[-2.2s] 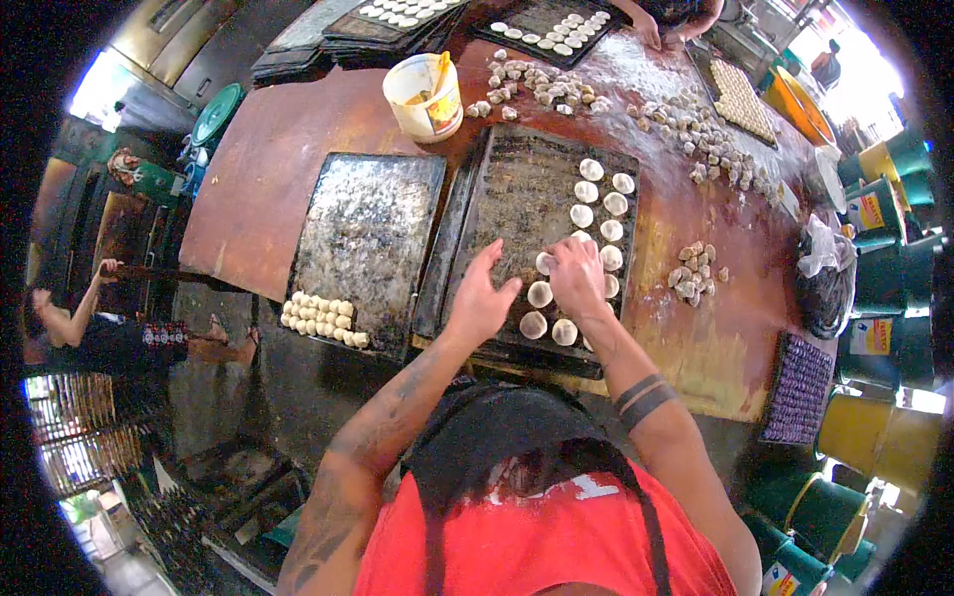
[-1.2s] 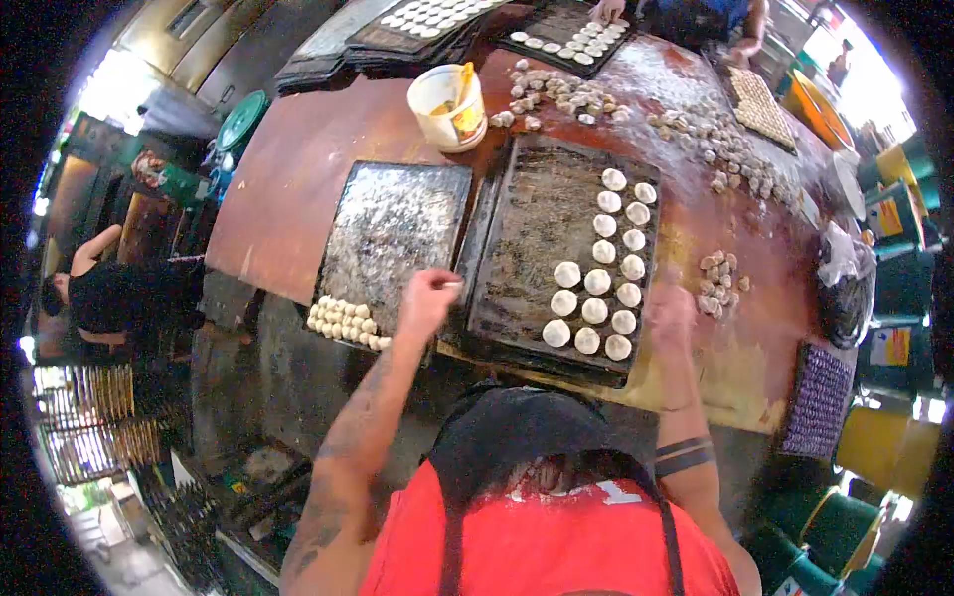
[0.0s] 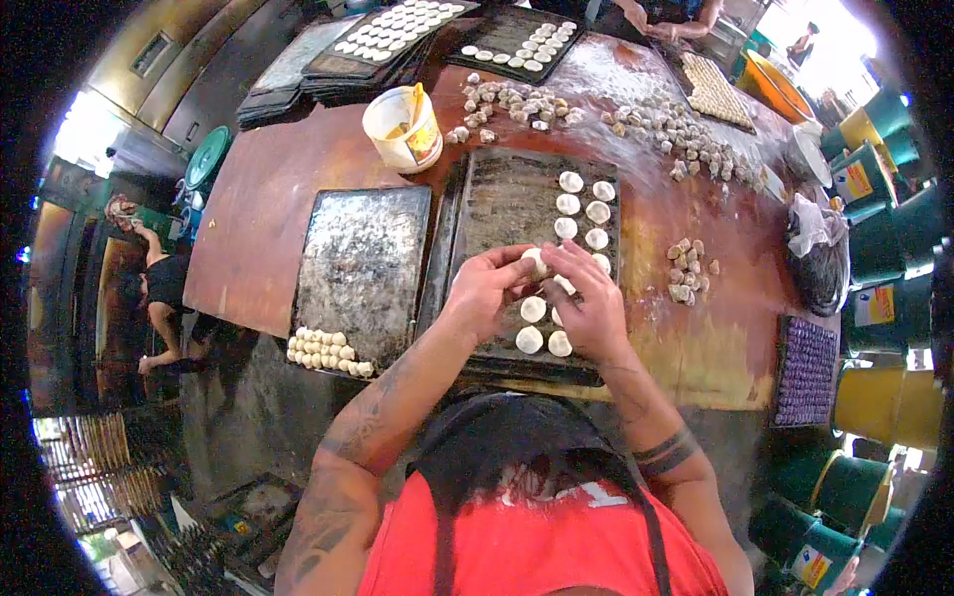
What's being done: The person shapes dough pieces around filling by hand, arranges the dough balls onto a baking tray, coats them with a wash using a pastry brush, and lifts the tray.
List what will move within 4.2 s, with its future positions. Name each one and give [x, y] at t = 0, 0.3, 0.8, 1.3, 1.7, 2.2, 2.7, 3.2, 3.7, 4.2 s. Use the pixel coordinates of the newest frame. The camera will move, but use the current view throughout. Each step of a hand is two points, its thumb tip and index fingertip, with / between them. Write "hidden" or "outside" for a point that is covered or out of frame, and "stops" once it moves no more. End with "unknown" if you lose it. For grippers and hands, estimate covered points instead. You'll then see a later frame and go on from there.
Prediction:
white dough ball: [534, 262] [563, 284] [540, 250] stops
white dough ball: hidden hidden hidden hidden hidden [516, 269] [556, 244] [542, 243] [526, 254] [538, 222]
brown filling lump: hidden hidden hidden hidden [705, 270] [526, 273] [554, 245] hidden hidden hidden
left hand: [531, 261]/[535, 254] [559, 290]/[566, 284] [511, 285]/[486, 257] [434, 366]/[432, 354] [368, 365]/[361, 362] [516, 272]/[512, 262] [544, 247]/[546, 235] [544, 246]/[541, 231] [533, 258]/[529, 250] [511, 279]/[509, 271]
right hand: [548, 290]/[544, 265] [541, 292]/[552, 272] [545, 251]/[548, 240] [639, 235]/[643, 224] [707, 251]/[699, 250] [527, 278]/[526, 261] [552, 249]/[550, 235] [536, 264]/[536, 233] [525, 270]/[540, 244] [527, 253]/[536, 218]

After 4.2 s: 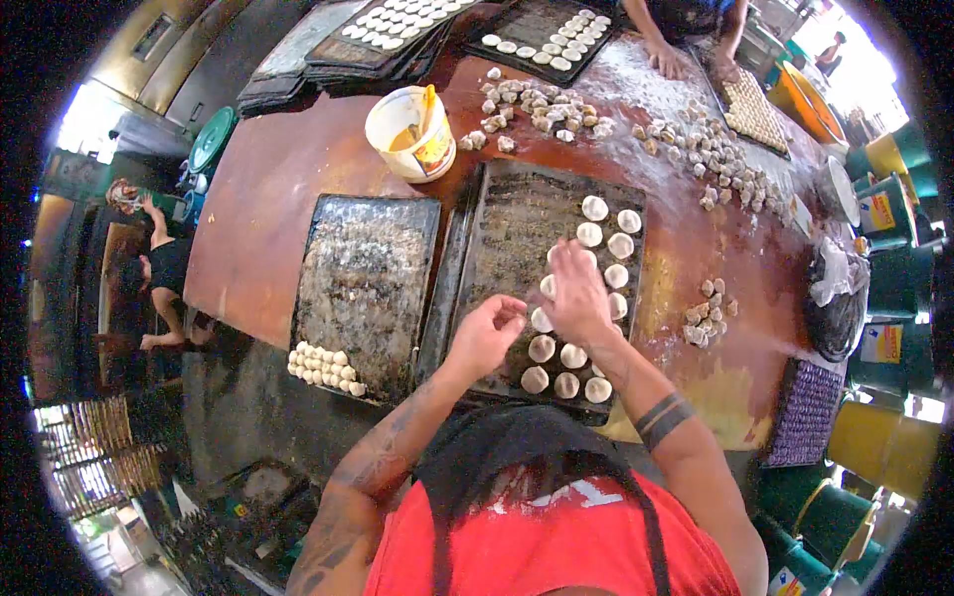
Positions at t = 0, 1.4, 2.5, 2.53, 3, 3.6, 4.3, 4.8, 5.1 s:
white dough ball: hidden [538, 327] [571, 301] [563, 294] [560, 227] stops
white dough ball: hidden hidden hidden hidden hidden hidden [507, 335] [566, 349] [575, 339]
brown filling lump: hidden hidden hidden hidden hidden hidden [543, 335] [570, 337] hidden
left hand: [522, 322]/[520, 311] [539, 329]/[537, 310] [566, 309]/[572, 297] [560, 301]/[563, 289] [534, 288]/[521, 258] [425, 357]/[422, 351] [508, 327]/[509, 312] [556, 333]/[561, 317] [558, 324]/[562, 308]
right hand: [541, 289]/[553, 251] [547, 341]/[549, 309] [543, 314]/[557, 288] [542, 313]/[557, 284] [561, 234]/[576, 205] [696, 314]/[702, 308] [538, 342]/[540, 326] [567, 350]/[568, 327] [590, 327]/[598, 300]

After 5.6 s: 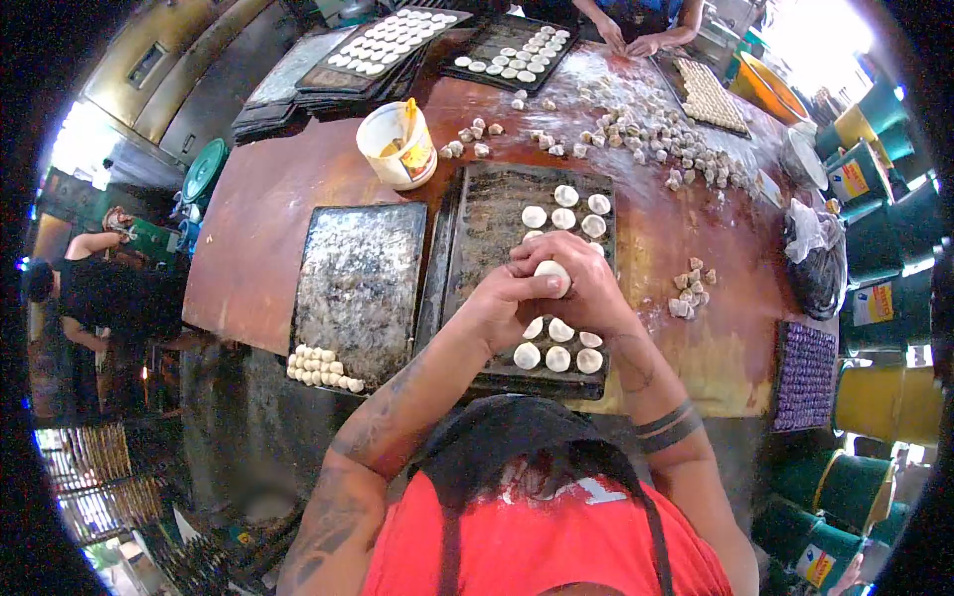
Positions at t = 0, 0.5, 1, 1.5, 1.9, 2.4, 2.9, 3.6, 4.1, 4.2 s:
white dough ball: [552, 277] [536, 227] [533, 188] stops
white dough ball: hidden hidden hidden hidden [456, 305] [517, 288] [505, 257] [488, 294] [490, 356] [496, 356]
brown filling lump: hidden hidden hidden [694, 275] [544, 290] [520, 291] hidden hidden hidden hidden
left hand: [557, 277]/[561, 264] [517, 252]/[506, 208] [476, 287]/[478, 273] [330, 361]/[324, 362] [457, 305]/[453, 301] [515, 291]/[512, 275] [503, 266]/[502, 247] [497, 309]/[492, 288] [467, 326]/[459, 303] [484, 348]/[483, 332]
right hand: [531, 299]/[536, 266] [538, 227]/[541, 223] [531, 212]/[533, 196] [701, 276]/[694, 271] [531, 294]/[536, 282] [525, 306]/[524, 285] [520, 273]/[513, 258] [495, 316]/[502, 293] [499, 391]/[488, 354] [519, 358]/[507, 332]

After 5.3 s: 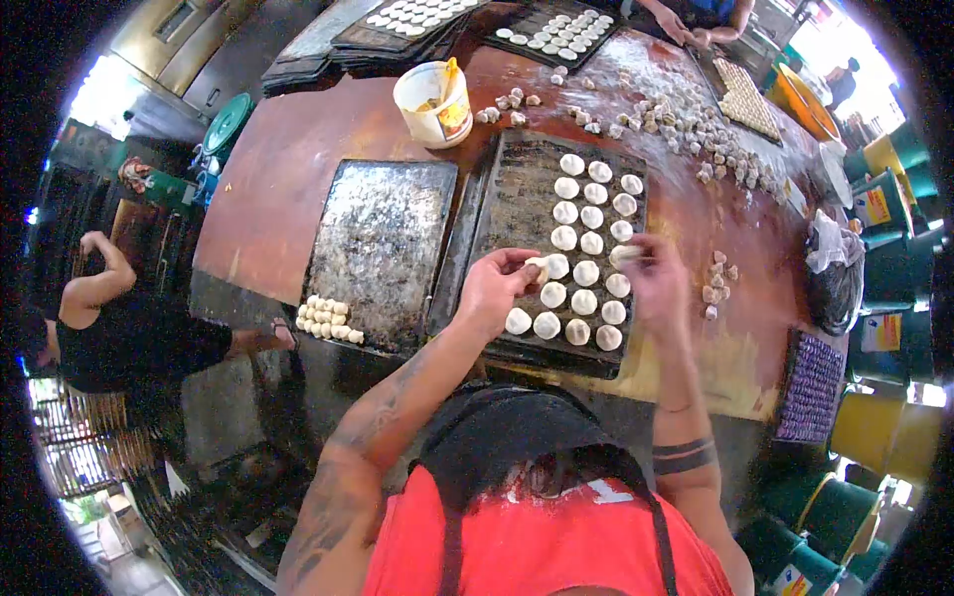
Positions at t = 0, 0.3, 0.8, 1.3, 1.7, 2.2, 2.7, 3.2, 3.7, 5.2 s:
white dough ball: [535, 267] [547, 257] [565, 234] [557, 266] [509, 270] [488, 318] stops
white dough ball: hidden hidden hidden hidden hidden hidden [376, 312] [537, 276] [568, 253] [522, 291]
brown filling lump: [626, 255] [553, 262] [565, 238] hidden hidden hidden hidden hidden hidden hidden
brown filling lump: hidden [657, 258] [657, 258] [657, 258] [657, 258] [657, 258] [615, 267] [543, 283] [568, 262] hidden
left hand: [537, 266]/[537, 257] [551, 264]/[552, 244] [539, 245]/[540, 235] [557, 266]/[560, 248] [503, 275]/[498, 264] [439, 316]/[437, 308] [375, 314]/[375, 305] [540, 274]/[538, 260] [556, 260]/[560, 243] [508, 301]/[505, 281]
right hand: [627, 261]/[628, 246] [561, 273]/[553, 247] [570, 237]/[564, 221] [532, 284]/[534, 251] [514, 284]/[519, 260] [484, 356]/[477, 324] [653, 267]/[654, 251] [543, 284]/[547, 273] [571, 259]/[564, 249] [523, 311]/[517, 280]

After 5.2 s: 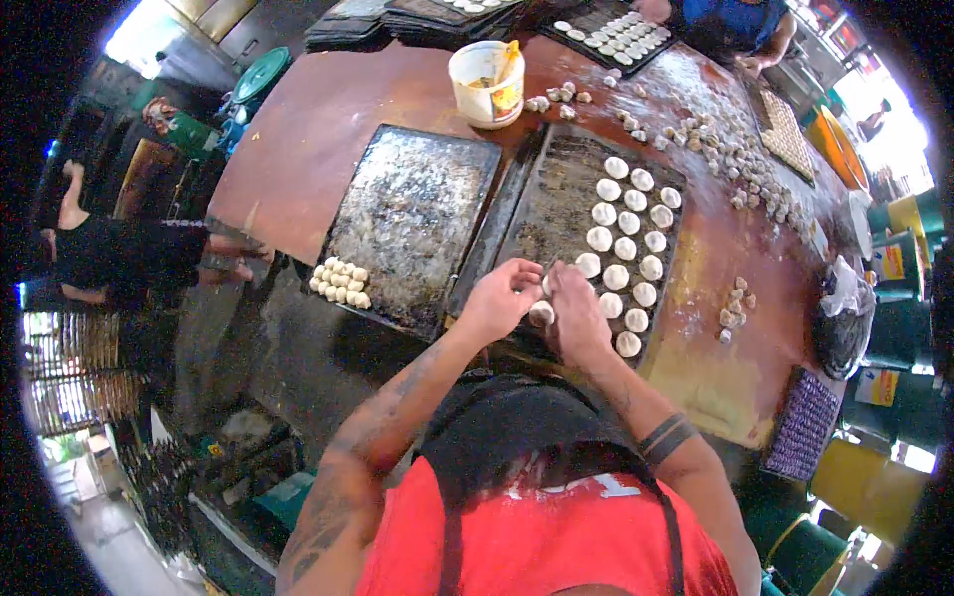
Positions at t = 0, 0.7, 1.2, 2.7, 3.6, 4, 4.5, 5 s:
white dough ball: hidden [468, 256] [581, 261] [534, 265] [521, 275] stops
white dough ball: hidden hidden hidden hidden [387, 251] [577, 257] [608, 259] [617, 227]
brown filling lump: hidden hidden hidden hidden hidden [676, 286] [608, 264] hidden
left hand: [539, 292]/[538, 272] [473, 257]/[472, 246] [585, 263]/[589, 250] [534, 282]/[520, 252] [397, 258]/[392, 253] [579, 254]/[578, 247] [602, 257]/[602, 241] [608, 233]/[605, 216]
right hand: [549, 305]/[549, 273] [711, 306]/[712, 307] [592, 276]/[596, 253] [537, 269]/[542, 250] [719, 324]/[734, 315] [671, 290]/[681, 279] [605, 271]/[613, 249] [625, 236]/[627, 216]

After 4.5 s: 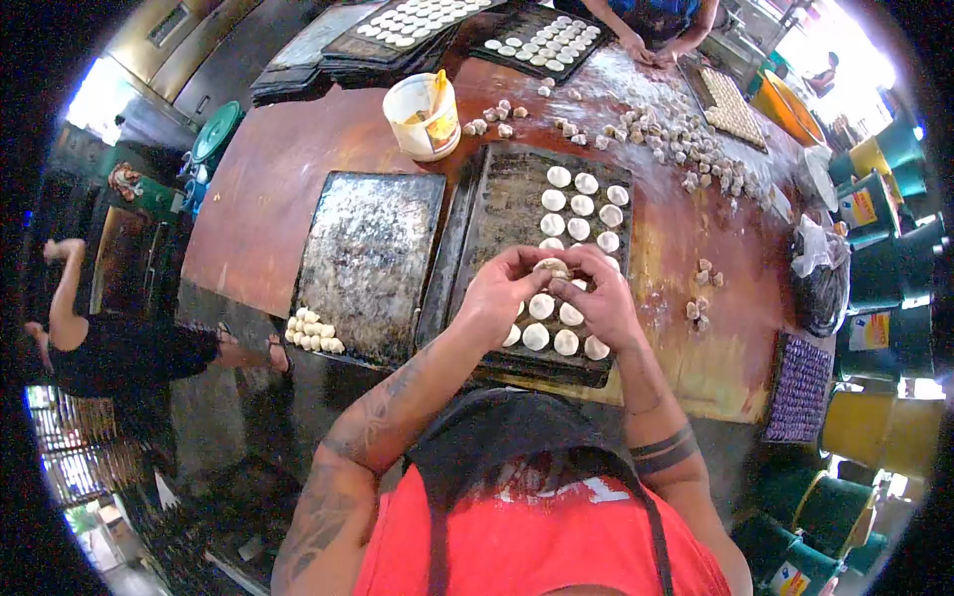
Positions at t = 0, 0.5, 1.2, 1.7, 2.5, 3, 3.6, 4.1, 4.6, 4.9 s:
white dough ball: [552, 270] [553, 238] [525, 251] [512, 276] [516, 278] [516, 278] [516, 278] [516, 278] [516, 278] hidden
white dough ball: hidden hidden hidden hidden hidden [521, 260] [546, 241] [536, 272] [503, 260] [485, 269]
brown filling lump: hidden hidden hidden hidden [701, 300] [529, 266] [546, 242] hidden hidden hidden
left hand: [547, 269]/[546, 253] [547, 245]/[544, 228] [522, 254]/[517, 243] [492, 321]/[491, 305] [333, 319]/[330, 320] [519, 268]/[521, 250] [532, 252]/[529, 234] [533, 269]/[528, 252] [495, 268]/[490, 255] [428, 293]/[412, 274]
right hand: [552, 282]/[557, 259] [562, 245]/[561, 225] [525, 270]/[537, 246] [509, 302]/[504, 275] [696, 305]/[698, 292] [531, 274]/[530, 258] [547, 246]/[547, 232] [512, 292]/[515, 246] [505, 266]/[509, 249] [486, 276]/[491, 255]

